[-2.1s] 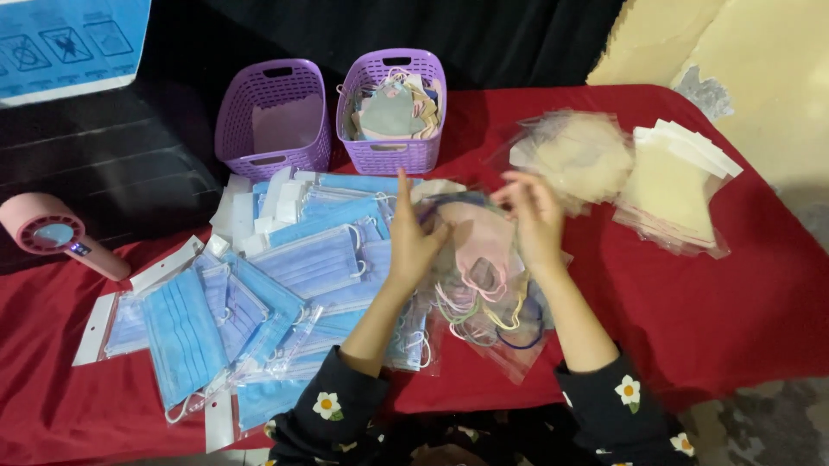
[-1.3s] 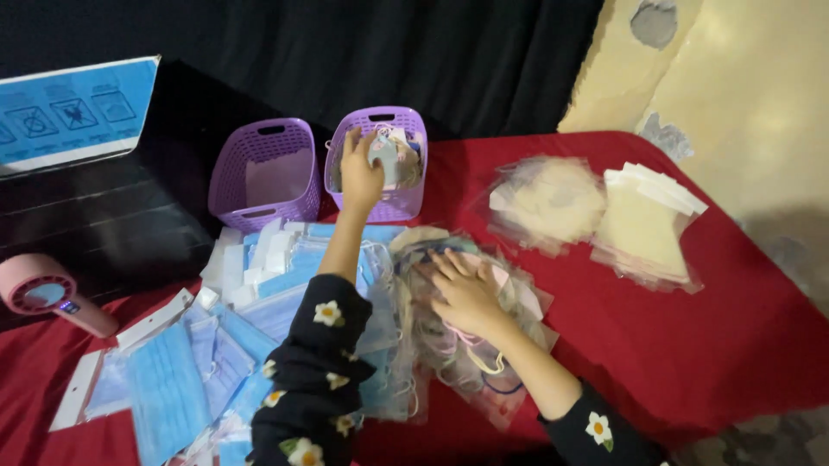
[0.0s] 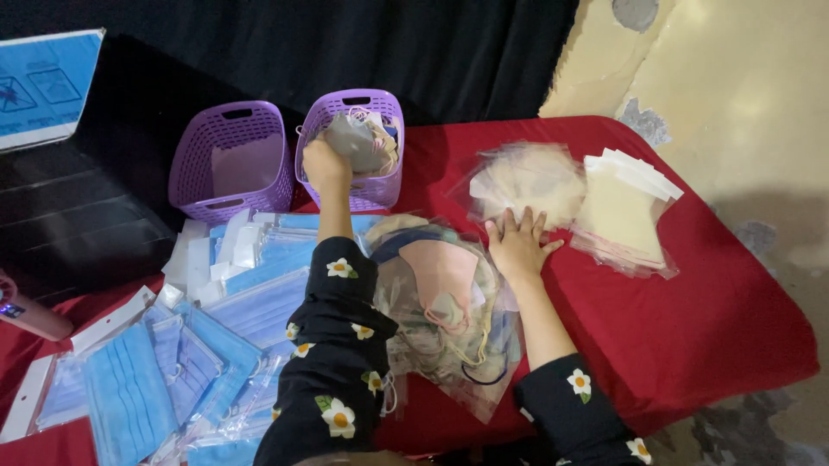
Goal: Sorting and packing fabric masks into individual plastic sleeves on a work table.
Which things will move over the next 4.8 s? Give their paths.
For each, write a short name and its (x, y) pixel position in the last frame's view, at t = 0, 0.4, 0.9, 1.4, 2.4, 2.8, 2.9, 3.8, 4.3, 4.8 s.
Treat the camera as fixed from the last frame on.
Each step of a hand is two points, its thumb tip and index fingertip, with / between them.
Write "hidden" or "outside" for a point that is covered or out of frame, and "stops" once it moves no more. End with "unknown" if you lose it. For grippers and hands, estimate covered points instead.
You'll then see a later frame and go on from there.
grey fabric mask: (354, 142) (344, 138) (386, 238) (391, 299) (391, 299) (391, 299) (391, 299) (381, 291) (395, 284) (390, 293)
clear plastic sleeve: (521, 189) (518, 188) (512, 188) (429, 177) (362, 215) (427, 189) (427, 186) (334, 204) (321, 205) (364, 218)
left hand: (333, 150)/(327, 135) (328, 147)/(325, 132) (375, 211)/(385, 189) (355, 230)/(342, 199) (382, 236)/(373, 241) (417, 254)/(410, 263) (414, 252)/(412, 259) (363, 229)/(343, 206) (352, 225)/(339, 205) (375, 231)/(367, 210)
right hand: (491, 222)/(507, 213) (495, 220)/(519, 208) (495, 219)/(519, 203) (458, 237)/(450, 205) (431, 252)/(426, 227) (431, 243)/(428, 221) (439, 241)/(438, 227) (409, 277)/(412, 247) (417, 272)/(419, 238) (412, 276)/(421, 223)

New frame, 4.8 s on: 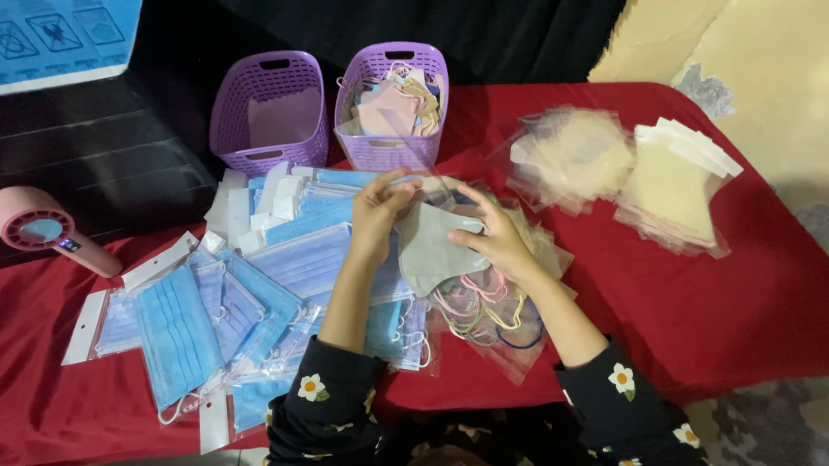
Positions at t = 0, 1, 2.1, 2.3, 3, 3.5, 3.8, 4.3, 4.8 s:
grey fabric mask: (437, 246) (446, 238) (460, 215) (464, 211) (472, 198) (464, 203) (464, 204) (468, 196) (471, 205)
clear plastic sleeve: (402, 175) (427, 169) (417, 171) (421, 171) (459, 179) (454, 183) (454, 168) (462, 165) (460, 172)
left hand: (412, 189)/(404, 168) (411, 183)/(412, 174) (409, 185)/(416, 175) (410, 187)/(416, 177) (424, 198)/(422, 174) (435, 201)/(401, 147) (437, 204)/(396, 144) (459, 213)/(425, 156) (444, 207)/(405, 148)
right hand: (448, 237)/(460, 184) (454, 223)/(474, 176) (476, 203)/(495, 167) (483, 202)/(503, 168) (496, 195)/(526, 166) (465, 206)/(474, 199) (465, 204)/(473, 200) (478, 201)/(485, 199) (474, 201)/(480, 198)

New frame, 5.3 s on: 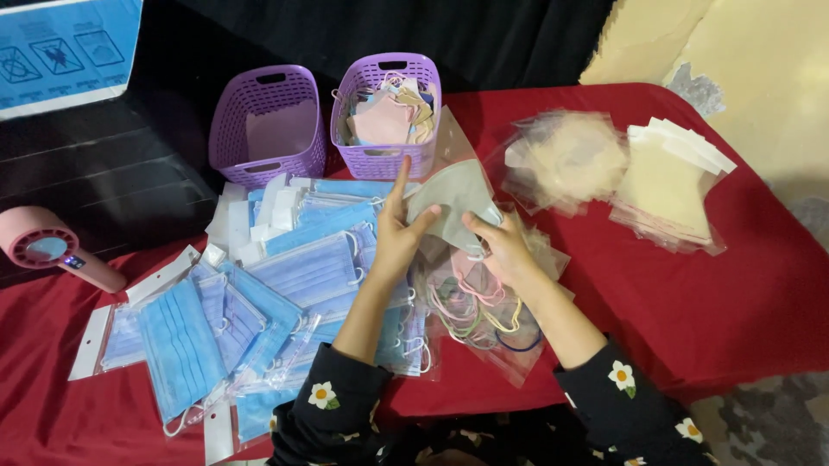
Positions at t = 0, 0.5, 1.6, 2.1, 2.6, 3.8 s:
grey fabric mask: (452, 203) (461, 196) (478, 197) (481, 199) (478, 199) (446, 228)
clear plastic sleeve: (451, 175) (458, 172) (470, 182) (478, 193) (478, 196) (448, 231)
left hand: (439, 210)/(404, 154) (466, 211)/(458, 200) (462, 215)/(454, 210) (477, 224)/(465, 215) (473, 216)/(465, 218) (441, 218)/(389, 166)
right hand: (457, 216)/(462, 206) (484, 201)/(474, 200) (492, 195)/(465, 193) (494, 200)/(473, 197) (489, 196)/(472, 193) (471, 211)/(473, 186)

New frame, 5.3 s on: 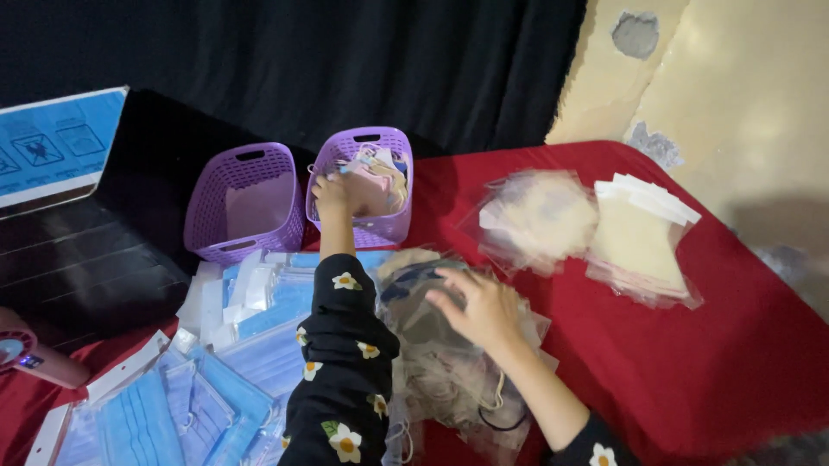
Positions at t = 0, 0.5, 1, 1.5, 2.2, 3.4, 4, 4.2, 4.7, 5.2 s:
pink fabric mask: (365, 193) (366, 186) (390, 262) (411, 343) stops
clear plastic sleeve: hidden (536, 224) (536, 224) (534, 222) (520, 198) (376, 271) (410, 292) (410, 283) (430, 265) (384, 252)
left hand: (337, 179)/(332, 178) (334, 178)/(338, 173) (354, 256)/(360, 230) (391, 291)/(395, 276) (394, 292)/(402, 284) (351, 265)/(351, 258) (405, 298)/(414, 292) (405, 291)/(386, 272) (427, 297)/(410, 266) (368, 268)/(361, 252)
right hand: (430, 297)/(435, 277) (497, 252)/(511, 240) (511, 250)/(527, 239) (512, 249)/(532, 242) (494, 240)/(508, 219) (420, 310)/(420, 309) (420, 306)/(421, 292) (442, 286)/(438, 284) (439, 278)/(445, 286) (427, 288)/(428, 268)

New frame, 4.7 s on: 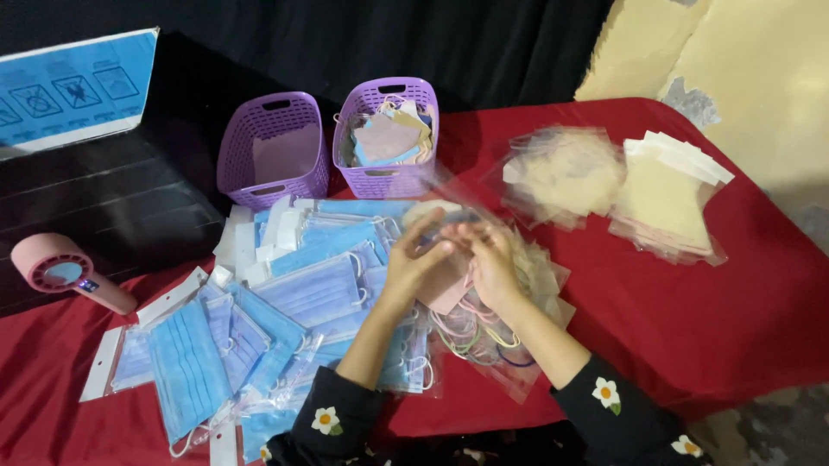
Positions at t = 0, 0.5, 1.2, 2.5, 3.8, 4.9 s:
pink fabric mask: (444, 282) (444, 282) (437, 284) (451, 245) (461, 222) (456, 217)
clear plastic sleeve: (456, 210) (411, 198) (381, 222) (406, 217) (450, 208) (451, 202)
left hand: (451, 242)/(435, 213) (394, 215)/(387, 200) (376, 207)/(375, 205) (403, 214)/(403, 210) (430, 234)/(405, 196) (445, 239)/(399, 183)
right hand: (463, 226)/(468, 234) (451, 236)/(451, 217) (439, 266)/(437, 245) (468, 223)/(488, 186) (485, 214)/(514, 180) (470, 228)/(477, 216)

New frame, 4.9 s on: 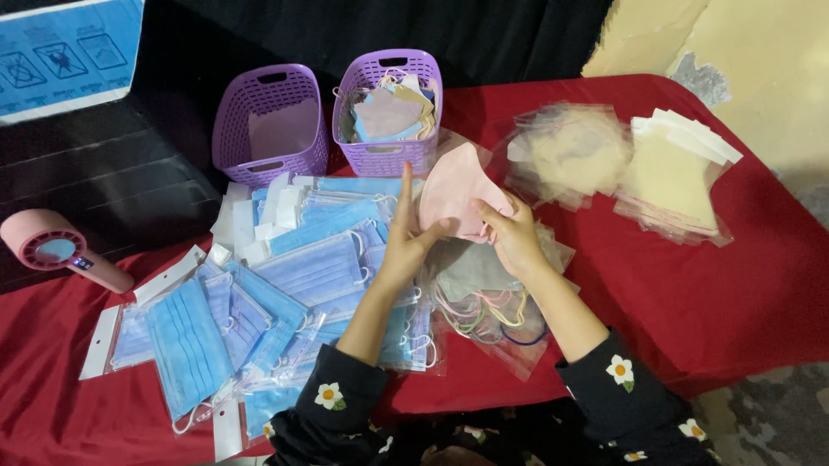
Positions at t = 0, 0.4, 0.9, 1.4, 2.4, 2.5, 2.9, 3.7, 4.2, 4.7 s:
left hand: (447, 219)/(401, 161) (430, 211)/(401, 164) (451, 219)/(415, 167) (456, 222)/(443, 191) (440, 205)/(435, 194) (447, 208)/(444, 198) (471, 226)/(468, 216) (445, 213)/(426, 174) (461, 222)/(437, 180) (472, 224)/(463, 221)
right hand: (473, 208)/(480, 196) (470, 208)/(471, 196) (475, 206)/(474, 199) (469, 205)/(467, 197) (482, 197)/(456, 199) (484, 197)/(455, 200) (493, 192)/(460, 189) (497, 192)/(457, 194) (487, 193)/(454, 185) (495, 190)/(461, 178)

